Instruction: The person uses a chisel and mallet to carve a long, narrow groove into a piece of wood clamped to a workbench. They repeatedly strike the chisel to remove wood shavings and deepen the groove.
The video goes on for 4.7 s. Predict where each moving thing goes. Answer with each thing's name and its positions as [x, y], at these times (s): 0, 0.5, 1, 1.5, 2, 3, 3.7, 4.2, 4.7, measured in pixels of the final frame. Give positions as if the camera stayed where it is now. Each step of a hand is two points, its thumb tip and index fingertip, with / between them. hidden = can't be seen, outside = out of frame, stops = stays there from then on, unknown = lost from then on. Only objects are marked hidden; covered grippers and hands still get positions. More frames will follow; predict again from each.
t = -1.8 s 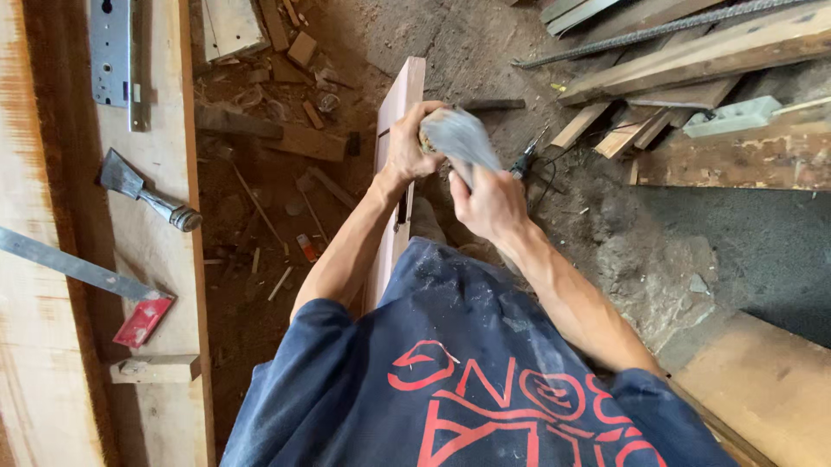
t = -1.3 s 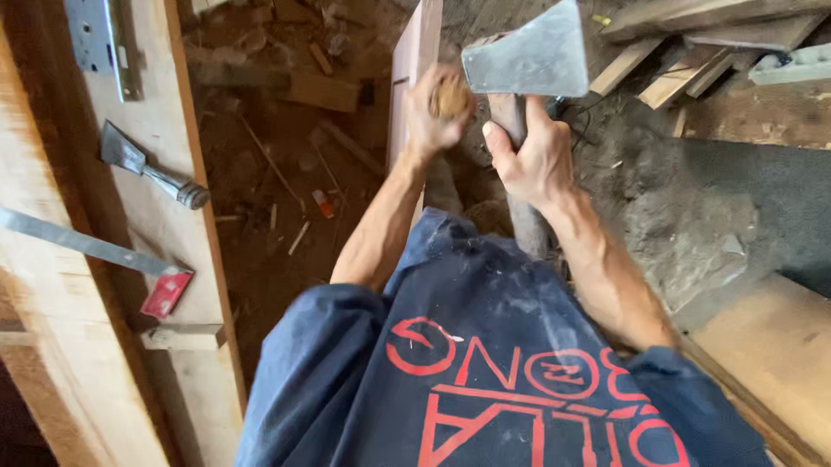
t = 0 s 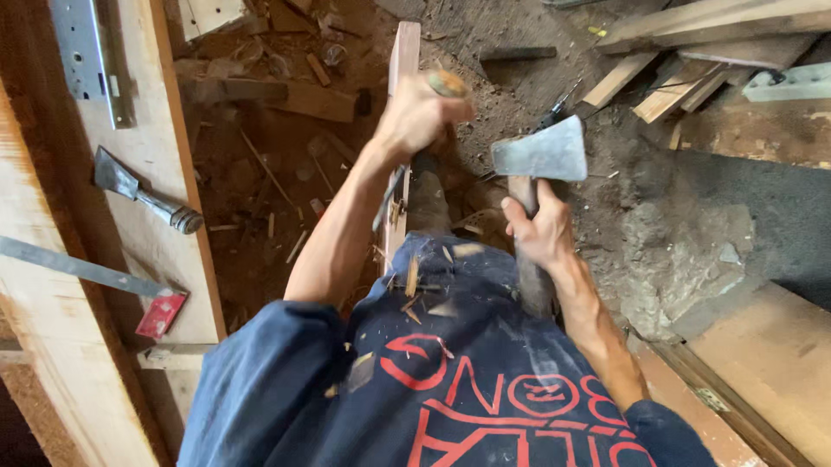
hatchet with wooden handle: [527, 195] [531, 197] [632, 205] [514, 173] [531, 148] [532, 140] [491, 91] [528, 143] [536, 140]
chisel with worn wooden handle: [426, 114] [427, 47] [449, 77] [441, 100] [453, 91] [416, 78] [428, 64] [440, 65] [422, 36]
left hand: [458, 105]/[464, 98] [456, 49]/[446, 37] [475, 78]/[465, 52] [467, 122]/[465, 87] [470, 112]/[466, 78] [448, 76]/[441, 47] [455, 75]/[447, 43] [454, 67]/[446, 62] [459, 27]/[453, 30]
right hand: [504, 198]/[517, 176] [509, 203]/[521, 172] [586, 217]/[603, 198] [502, 173]/[523, 159] [517, 157]/[533, 131] [522, 154]/[534, 131] [471, 94]/[488, 81] [505, 150]/[519, 136] [515, 152]/[528, 125]

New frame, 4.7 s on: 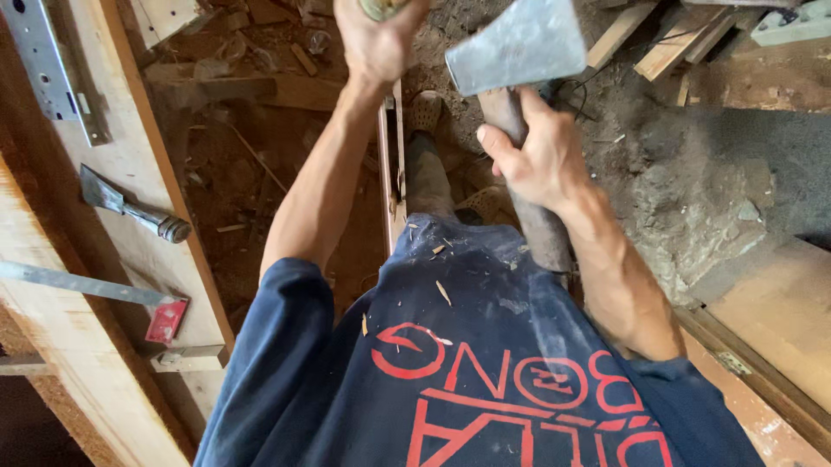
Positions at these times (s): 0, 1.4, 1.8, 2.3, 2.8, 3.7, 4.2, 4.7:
hatchet with wooden handle: [509, 114] [507, 79] [480, 100] [453, 96] [515, 99] [428, 80] [449, 91] [488, 110]
chisel with worn wooden handle: [382, 10] [366, 22] [387, 25] [391, 77] [397, 52] [380, 60] [391, 74] hidden
left hand: outside/[415, 0] [397, 16]/[392, 17] [407, 19]/[405, 21] [415, 85]/[405, 71] [417, 77]/[411, 65] [399, 47]/[397, 37] [415, 80]/[417, 79] unknown
right hand: [487, 129]/[501, 98] [479, 86]/[487, 78] [396, 23]/[403, 23] [401, 65]/[413, 50] [479, 98]/[488, 95] [386, 53]/[394, 40] [425, 96]/[438, 92] [430, 51]/[442, 49]

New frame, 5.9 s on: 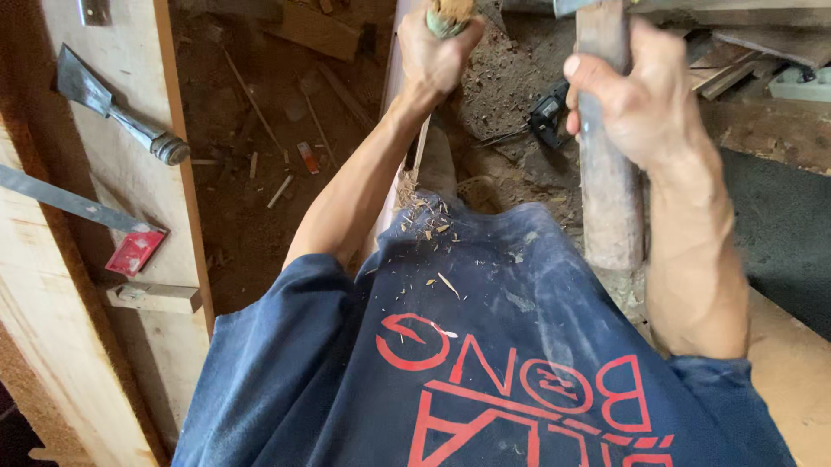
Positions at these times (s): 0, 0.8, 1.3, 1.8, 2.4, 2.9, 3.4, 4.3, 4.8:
hatchet with wooden handle: [605, 91] [573, 135] [609, 108] [516, 72] [554, 73] [631, 96] [510, 63] [518, 50] [568, 90]
chisel with worn wooden handle: [445, 19] hidden hidden [450, 15] outside outside [459, 15] outside outside
left hand: [476, 22]/[469, 13] [479, 51]/[480, 46] unknown
right hand: [577, 58]/[581, 60] [540, 71]/[538, 69] [574, 71]/[580, 70] [486, 28]/[499, 8] [529, 86]/[534, 79] [590, 84]/[604, 64] [489, 65]/[514, 40] [506, 21]/outside [539, 82]/[546, 82]

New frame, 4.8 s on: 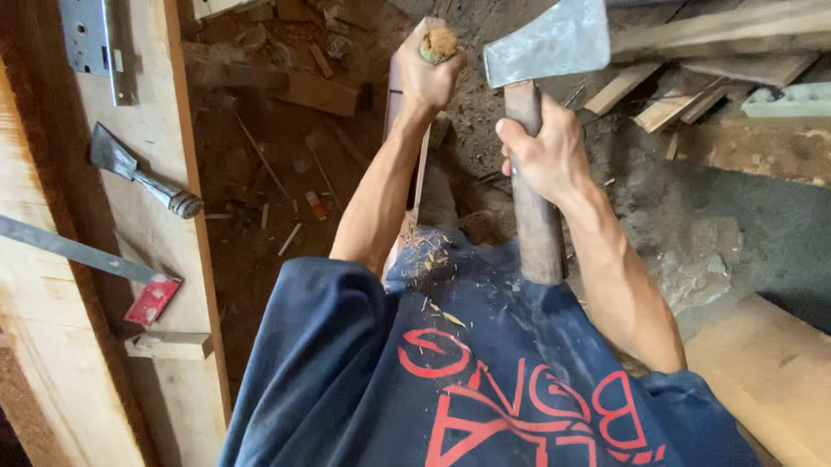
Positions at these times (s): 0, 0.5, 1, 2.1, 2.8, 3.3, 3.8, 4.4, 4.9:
hatchet with wooden handle: [530, 123] [528, 157] [561, 114] [572, 176] [482, 109] [468, 118] [457, 98] [463, 74] [515, 111]
chisel with worn wooden handle: [436, 49] [411, 118] [425, 33] hidden [426, 45] [419, 86] [414, 53] [415, 30] [415, 46]
left hand: [451, 45]/[446, 34] [457, 16]/[448, 24] [444, 41]/[437, 23] unknown
right hand: [503, 118]/[510, 118] [502, 158]/[510, 160] [532, 119]/[540, 113] [539, 174]/[548, 164] [472, 85]/[482, 67] [455, 112]/[465, 98] [430, 112]/[449, 92] [439, 66]/[441, 53] [485, 106]/[493, 107]

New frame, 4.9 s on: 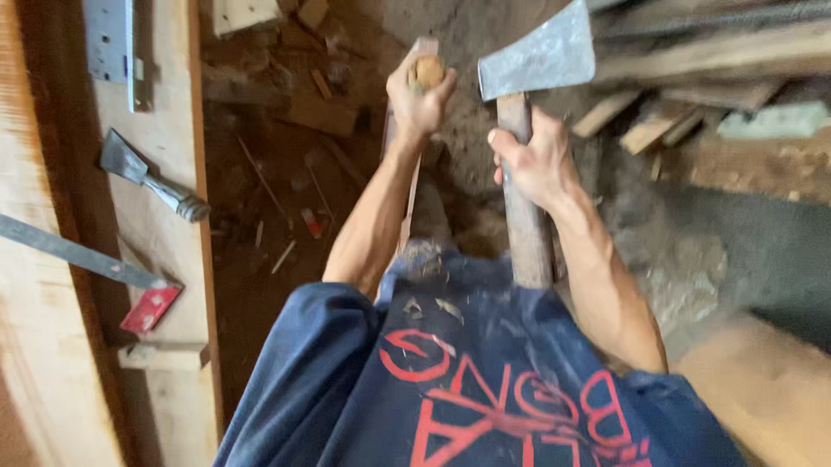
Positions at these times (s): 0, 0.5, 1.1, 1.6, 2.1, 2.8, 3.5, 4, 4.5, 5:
hatchet with wooden handle: [519, 130] [510, 188] [515, 170] [527, 194] [543, 204] [620, 228] [481, 135] [578, 78] [580, 115] [490, 159]
chisel with worn wooden handle: [425, 75] [426, 143] [437, 128] [426, 117] [429, 113] [433, 107] [432, 87] [436, 73] [430, 99] [426, 177]
left hand: [453, 67]/[445, 59] [455, 69]/[439, 62] [456, 103]/[448, 98] [448, 120]/[444, 115] unknown
right hand: [492, 125]/[499, 127] [490, 176]/[495, 174] [496, 180]/[501, 182] [505, 195]/[511, 195] [519, 203]/[525, 202] [560, 168]/[556, 203] [462, 143]/[474, 120] [469, 97]/[485, 70] [540, 116]/[561, 86] [472, 173]/[480, 160]

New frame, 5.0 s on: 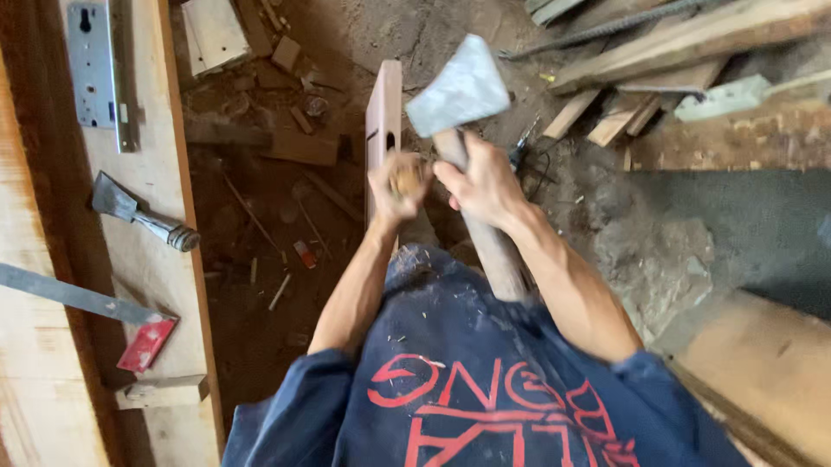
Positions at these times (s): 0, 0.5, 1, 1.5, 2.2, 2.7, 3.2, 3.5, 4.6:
hatchet with wooden handle: [457, 149] [478, 164] [482, 154] [495, 162] [437, 108] [455, 136] [500, 162] [507, 151] [468, 119]
chisel with worn wooden handle: [404, 179] [411, 156] hidden hidden [395, 95] [400, 130] [407, 27] [393, 55] [394, 105]
left hand: [428, 153]/[415, 142] [415, 115]/[406, 100] [415, 94]/[409, 96] unknown
right hand: [442, 164]/[449, 153] [455, 170]/[462, 165] [461, 170]/[466, 165] [475, 169]/[483, 167] [428, 100]/[439, 78] [441, 142]/[449, 130] [476, 168]/[483, 163] [482, 161]/[491, 157] [452, 136]/[461, 132]

